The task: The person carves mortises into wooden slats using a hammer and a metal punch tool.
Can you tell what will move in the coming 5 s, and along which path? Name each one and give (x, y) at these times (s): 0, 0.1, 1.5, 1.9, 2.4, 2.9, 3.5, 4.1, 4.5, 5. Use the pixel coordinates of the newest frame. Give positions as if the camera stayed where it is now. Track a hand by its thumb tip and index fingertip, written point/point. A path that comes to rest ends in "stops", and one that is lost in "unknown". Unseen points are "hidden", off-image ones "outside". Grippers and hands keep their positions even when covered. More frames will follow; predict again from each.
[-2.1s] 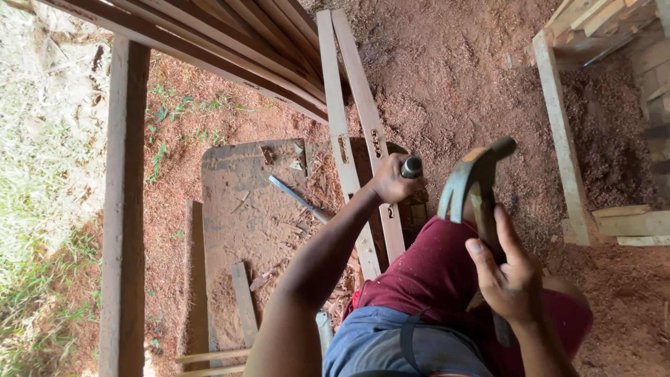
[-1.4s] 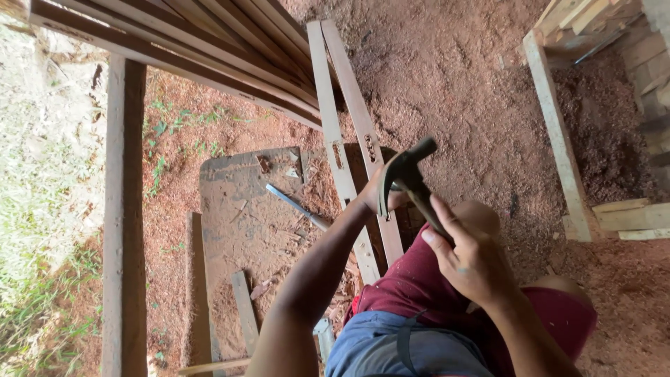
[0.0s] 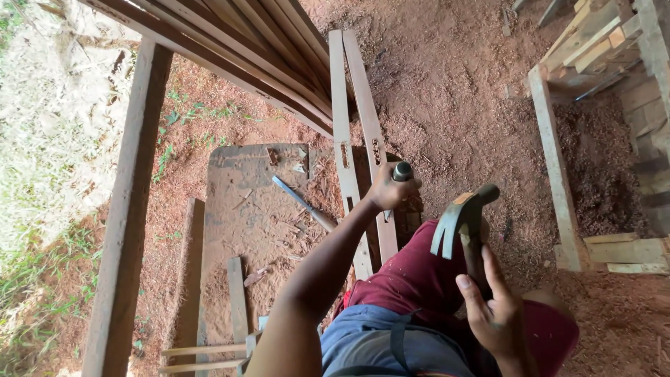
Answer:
claw hammer: (470, 239) (469, 239) (412, 217) (463, 233) (464, 235) (579, 257) (419, 227) (523, 310) (528, 299) (526, 298)
wide chisel with black handle: (398, 180) (397, 181) hidden (399, 173) (395, 182) (397, 206) (379, 188) (360, 169) (315, 257) (312, 254)
narrow chisel with wooden handle: (309, 206) (309, 206) (309, 206) (309, 206) (309, 206) (309, 206) (309, 206) (309, 206) (309, 206) (320, 214)
left hand: (419, 183)/(411, 186) (419, 183)/(409, 186) (412, 213)/(414, 204) (421, 172)/(407, 177) (416, 183)/(402, 187) (415, 209)/(398, 208) (408, 211)/(414, 192) (369, 175)/(364, 165) (318, 274)/(338, 265) (323, 229)/(327, 222)
right hand: (462, 278)/(484, 246) (462, 278)/(483, 247) (421, 259)/(429, 222) (458, 274)/(476, 243) (461, 276)/(479, 243) (480, 274)/(492, 255) (425, 265)/(435, 243) (524, 325)/(525, 310) (516, 306)/(520, 295) (520, 296)/(530, 284)

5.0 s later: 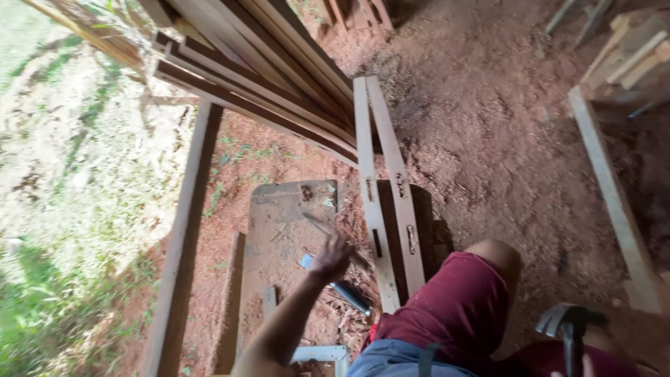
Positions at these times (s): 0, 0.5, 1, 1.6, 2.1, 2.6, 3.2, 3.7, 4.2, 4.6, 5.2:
claw hammer: (573, 337) (580, 343) (606, 358) (604, 353) (535, 277) (498, 289) outside outside (580, 359) (576, 344) (434, 283)
narrow chisel with wooden handle: (337, 241) (447, 228) (463, 235) (459, 226) (437, 222) (404, 225) (417, 255) (356, 202) (348, 189) (346, 189) (396, 192)
left hand: (346, 256)/(351, 248) (486, 248)/(485, 228) (541, 271)/(521, 253) (528, 259)/(515, 245) (501, 256)/(490, 242) (472, 259)/(457, 251) (451, 269)/(444, 272) (418, 224)/(404, 235) (411, 231)/(403, 238) (410, 234)/(402, 239) (436, 252)/(422, 253)
right hand: (565, 335)/(576, 322) (564, 375)/(594, 359) outside/(621, 374) outside/(621, 370) (528, 320)/(552, 293) (500, 322)/(513, 292) outside unknown

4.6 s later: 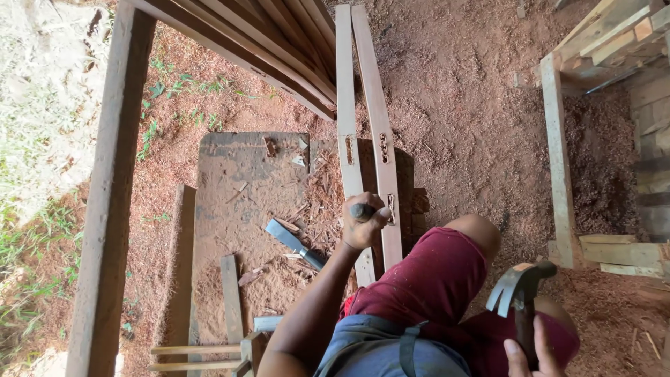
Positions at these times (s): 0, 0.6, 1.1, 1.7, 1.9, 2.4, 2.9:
claw hammer: (523, 306) (410, 262) (523, 308) (521, 318) stops
narrow chisel with wooden handle: (365, 213) (393, 199) (415, 189) (375, 163) (380, 163) stops
left hand: (388, 210)/(378, 215) (411, 227)/(397, 228) (431, 191)/(415, 203) (404, 167)/(391, 148) (408, 149)/(400, 141) (401, 155)/(390, 163) (400, 151)/(391, 160)
right hand: (514, 344)/(528, 323) (430, 303)/(432, 266) (512, 344)/(531, 324) (508, 340)/(525, 329) (511, 336)/(532, 329) stops

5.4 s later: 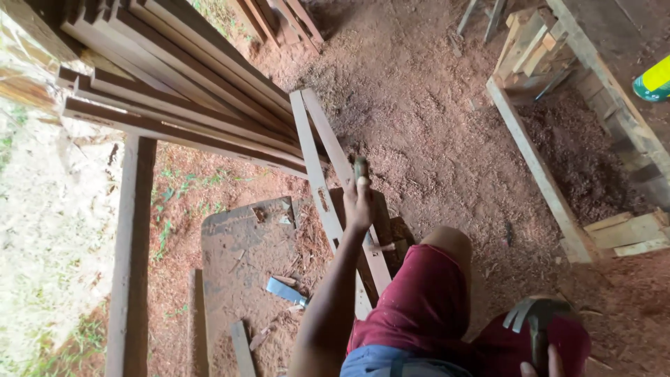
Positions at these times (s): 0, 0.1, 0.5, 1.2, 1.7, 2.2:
claw hammer: hidden (537, 330) (539, 344) (537, 340) (535, 274) (557, 256)
narrow chisel with wooden handle: (363, 194) (356, 194) (373, 205) (405, 206) (410, 204) (427, 209)
left hand: (359, 177)/(362, 174) (352, 190)/(359, 188) (384, 202)/(379, 198) (417, 209)/(419, 205) (423, 209)/(422, 206) (438, 214)/(437, 211)

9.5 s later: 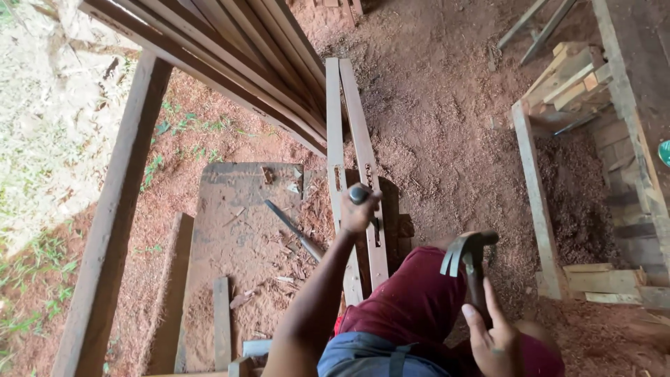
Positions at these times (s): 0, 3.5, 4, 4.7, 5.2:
claw hammer: (474, 272) hidden hidden (514, 317) (525, 321)
wide chisel with black handle: (362, 202) hidden (295, 279) stops
narrow chisel with wooden handle: (299, 235) (299, 235) (311, 235) (350, 185) (362, 211)

